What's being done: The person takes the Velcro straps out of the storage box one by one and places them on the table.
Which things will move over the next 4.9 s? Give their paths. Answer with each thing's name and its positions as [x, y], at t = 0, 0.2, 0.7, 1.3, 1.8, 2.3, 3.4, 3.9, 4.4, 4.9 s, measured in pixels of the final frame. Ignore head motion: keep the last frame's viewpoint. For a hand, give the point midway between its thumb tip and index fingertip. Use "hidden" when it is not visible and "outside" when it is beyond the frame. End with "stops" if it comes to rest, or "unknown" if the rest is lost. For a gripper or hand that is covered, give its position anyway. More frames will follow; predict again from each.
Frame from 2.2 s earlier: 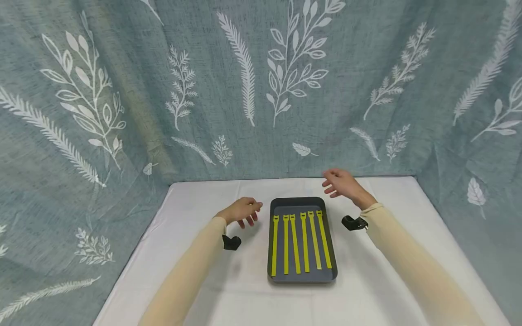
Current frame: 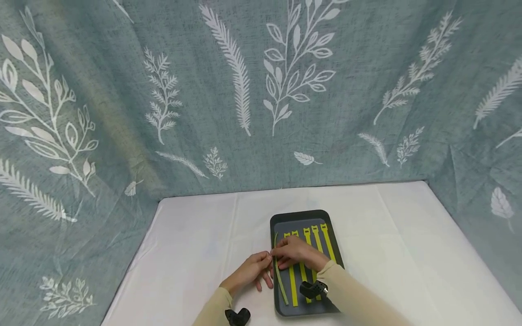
yellow Velcro strap: [277, 270] [279, 269] [281, 262] [291, 237] [306, 213] [320, 204] [346, 212] [352, 226] [355, 236] [357, 242]
right hand: [261, 251] [261, 250] [266, 241] [274, 214] [288, 191] [303, 182] [329, 191] [333, 204] [336, 215] [338, 221]

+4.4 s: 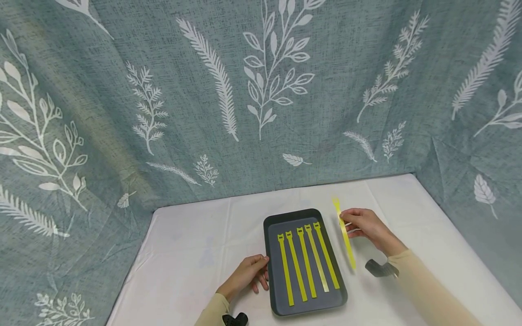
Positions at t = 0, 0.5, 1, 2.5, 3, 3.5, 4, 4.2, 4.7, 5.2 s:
yellow Velcro strap: [345, 234] [348, 238] stops
right hand: [327, 213] [329, 220] [331, 222] [334, 225] [333, 226] [335, 221] [324, 207] [320, 205] [301, 208] [285, 221]

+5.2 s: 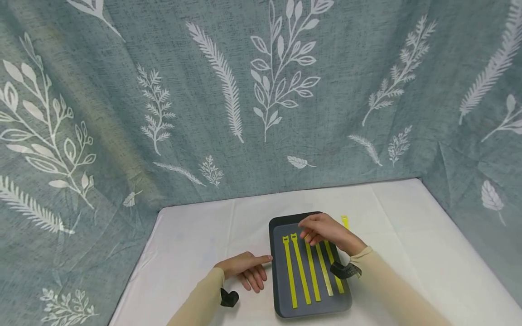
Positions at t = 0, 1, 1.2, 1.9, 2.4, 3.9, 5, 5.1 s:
yellow Velcro strap: [290, 272] [290, 272] [290, 272] [286, 273] [279, 276] stops
right hand: [289, 223] [280, 245] [278, 246] [272, 250] [267, 253] stops

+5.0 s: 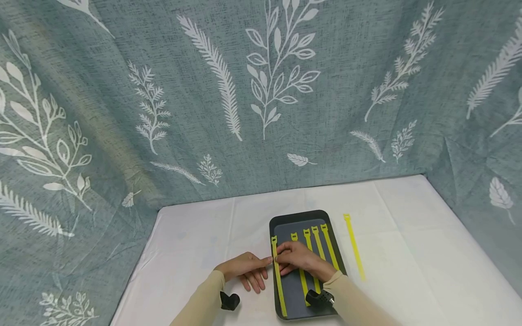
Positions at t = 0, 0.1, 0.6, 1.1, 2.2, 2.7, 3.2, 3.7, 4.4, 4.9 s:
yellow Velcro strap: [278, 276] [278, 273] [280, 266] [283, 259] [310, 220] [328, 210] [349, 207] [360, 211] [366, 218] [368, 228]
right hand: [263, 254] [264, 252] [265, 246] [265, 239] [291, 199] [309, 189] [330, 186] [340, 189] [346, 198] [348, 208]

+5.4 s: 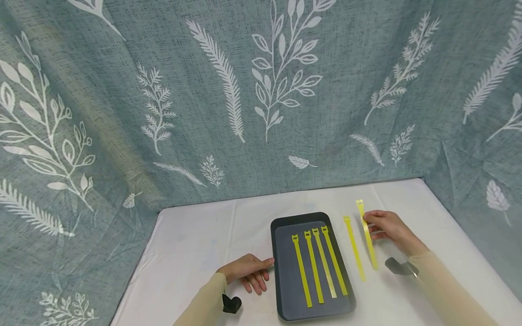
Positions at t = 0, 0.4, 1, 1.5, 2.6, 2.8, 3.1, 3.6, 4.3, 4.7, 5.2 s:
yellow Velcro strap: [368, 235] [368, 237] [364, 240] [365, 241] [372, 244] [370, 245] [367, 247] [358, 245] stops
right hand: [349, 216] [350, 220] [349, 225] [348, 228] [350, 228] [350, 228] [349, 227] [350, 224] [340, 199] [325, 194] [310, 204]

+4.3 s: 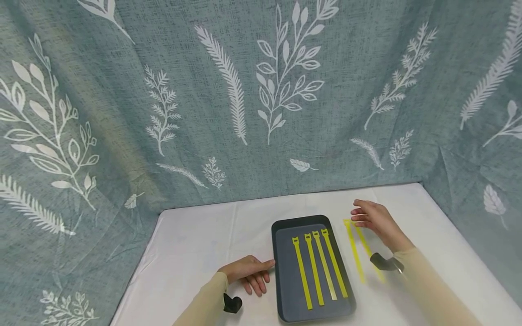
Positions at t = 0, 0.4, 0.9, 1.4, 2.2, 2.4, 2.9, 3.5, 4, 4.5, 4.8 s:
yellow Velcro strap: [303, 273] [303, 273] [303, 273] [303, 273] [303, 273] [303, 273] [301, 273] [297, 275] [283, 280] stops
right hand: [340, 201] [326, 196] [311, 206] [303, 215] [293, 233] [293, 236] [288, 241] [280, 246] [274, 248] [268, 253] [266, 252]

